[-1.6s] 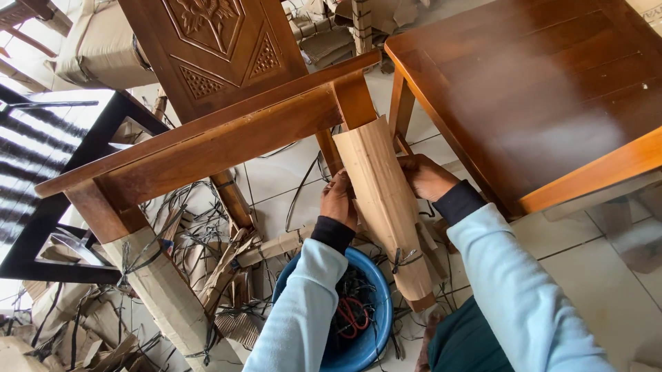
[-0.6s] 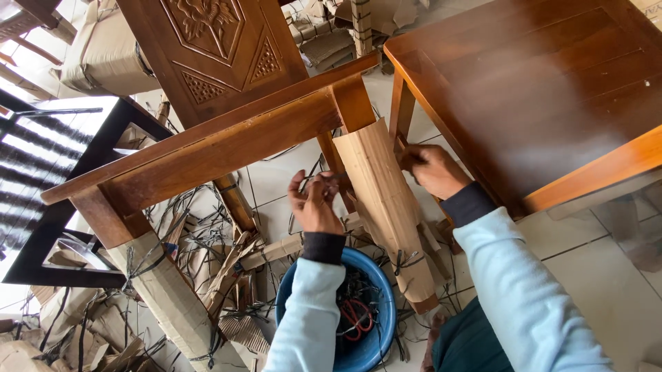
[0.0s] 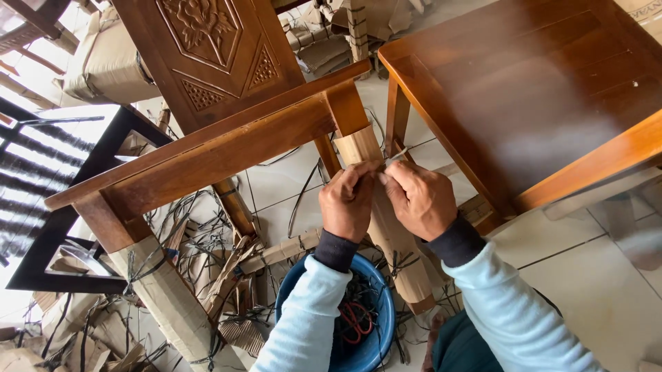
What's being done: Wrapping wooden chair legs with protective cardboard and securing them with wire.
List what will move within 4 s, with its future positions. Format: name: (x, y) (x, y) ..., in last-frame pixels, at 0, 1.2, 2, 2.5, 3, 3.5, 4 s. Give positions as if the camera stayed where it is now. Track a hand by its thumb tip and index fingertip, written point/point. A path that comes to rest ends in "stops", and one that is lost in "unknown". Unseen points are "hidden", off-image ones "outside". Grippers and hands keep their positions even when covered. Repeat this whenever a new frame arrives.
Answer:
left hand: (374, 174)/(379, 166) (368, 175)/(356, 145) (372, 186)/(377, 173) (363, 184)/(365, 184) (351, 189)/(357, 196) (349, 179)/(363, 194) (369, 186)/(367, 181)
right hand: (386, 175)/(387, 185) (384, 178)/(373, 171) (387, 173)/(389, 173) (404, 162)/(407, 172) (359, 189)/(361, 208) (397, 162)/(395, 181) (396, 166)/(386, 169)

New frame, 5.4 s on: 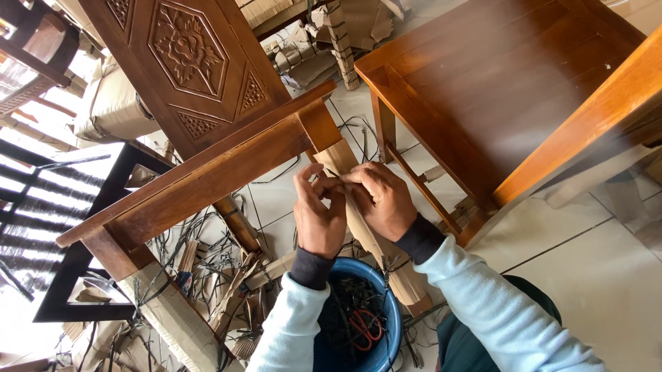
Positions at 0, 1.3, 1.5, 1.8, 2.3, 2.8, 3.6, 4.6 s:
carved wooden chair: (211, 174) (211, 174) (211, 174) (211, 174) (211, 174) (211, 174) (211, 174) (189, 193)
black tie wire: (337, 178) (343, 183) (343, 182) (341, 183) (345, 182) (344, 179) (351, 176) (351, 176)
left hand: (337, 191)/(322, 167) (345, 189)/(343, 184) (343, 188)/(343, 186) (339, 190)/(342, 186) (332, 195)/(334, 191) (344, 189)/(336, 184) (340, 200)/(329, 196) (170, 327)/(145, 328)
right hand: (348, 183)/(342, 180) (349, 178)/(348, 182) (348, 179)/(348, 182) (346, 180)/(347, 183) (358, 169)/(363, 175) (363, 167)/(365, 176) (379, 164)/(382, 158) (358, 204)/(379, 175)

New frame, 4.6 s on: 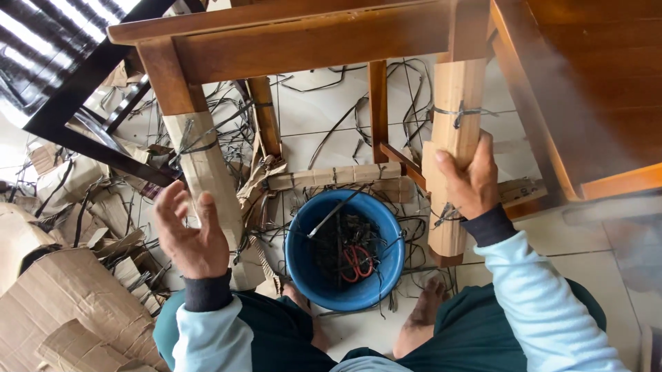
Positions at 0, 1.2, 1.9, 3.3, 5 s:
carved wooden chair: (310, 46) (299, 47) (234, 55) (224, 65) (221, 76)
blue plastic basin: (344, 250) (344, 250) (344, 250) (341, 289) outside
left hand: (213, 193)/(184, 183) (204, 179)/(184, 191) (128, 180)/(123, 193) (209, 202)/(174, 138) (208, 212)/(179, 152)
right hand: (435, 150)/(464, 130) (449, 163)/(410, 153) (315, 227)/(318, 191) (359, 234)/(365, 212) unknown

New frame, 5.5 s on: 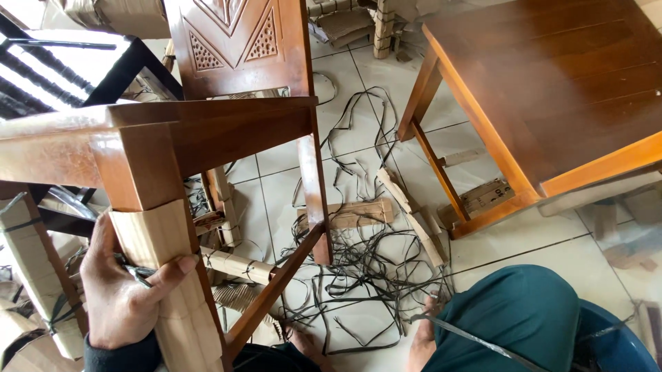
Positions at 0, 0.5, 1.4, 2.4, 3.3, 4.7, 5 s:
carved wooden chair: (186, 134) (172, 138) (177, 163) (233, 187) (278, 158) (248, 142) (246, 145)
left hand: (186, 264)/(146, 211) (195, 271)/(155, 215) (202, 304)/(158, 238) (205, 276)/(226, 278) (214, 260)/(223, 251) (164, 272)/(132, 245) (167, 264)/(149, 243)

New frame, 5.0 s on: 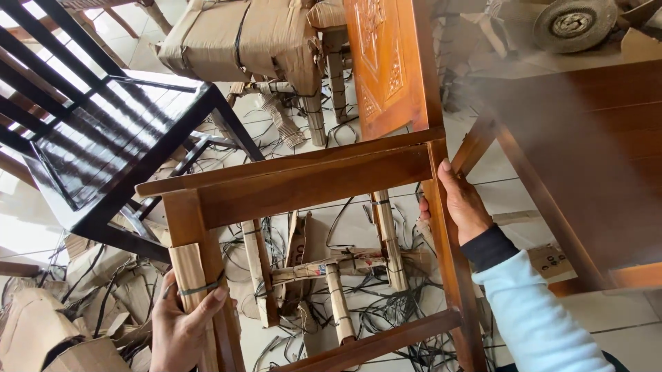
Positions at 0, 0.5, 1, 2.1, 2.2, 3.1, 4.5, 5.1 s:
carved wooden chair: (310, 181) (312, 180) (299, 170) (307, 174) (303, 170) (292, 166) (299, 179) (299, 179)
folded brown cardboard strip: (296, 253) (296, 253) (296, 253) (296, 253) (296, 253) (337, 280) hidden outside
left hand: (219, 292)/(201, 265) (230, 278)/(202, 250) (242, 348)/(207, 339) (349, 346)/(343, 331) (335, 305)/(323, 298) (324, 308)/(317, 303) outside outside
right hand: (445, 160)/(429, 179) (445, 157)/(430, 183) (439, 220)/(423, 243) (444, 227)/(429, 235) (444, 227)/(428, 235) (422, 231)/(411, 241) outside outside/(525, 309)

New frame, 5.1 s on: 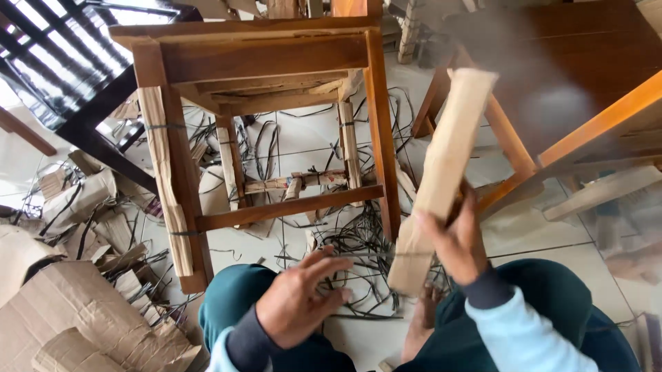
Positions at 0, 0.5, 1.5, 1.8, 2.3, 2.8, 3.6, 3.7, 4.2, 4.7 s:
folded brown cardboard strip: (443, 181) (407, 165) (379, 180) (382, 168) (368, 164) (376, 161) (369, 154) (372, 155) (359, 126) (353, 133)
left hand: (346, 293)/(349, 264) (328, 170)/(330, 159) (373, 179)/(372, 150) (373, 171)/(372, 148) (350, 142)/(347, 128) (378, 159)/(350, 139) (378, 148)/(368, 163) (380, 150)/(368, 163) (372, 157)/(357, 162) (367, 154)/(357, 158)
right hand: (419, 220)/(445, 170) (399, 184)/(422, 157) (430, 213)/(436, 188) (389, 224)/(377, 214) (414, 209)/(396, 178) (393, 193)/(395, 175) (366, 181)/(372, 174) (367, 181)/(373, 174) (378, 201)/(388, 174) (572, 310)/(566, 314)

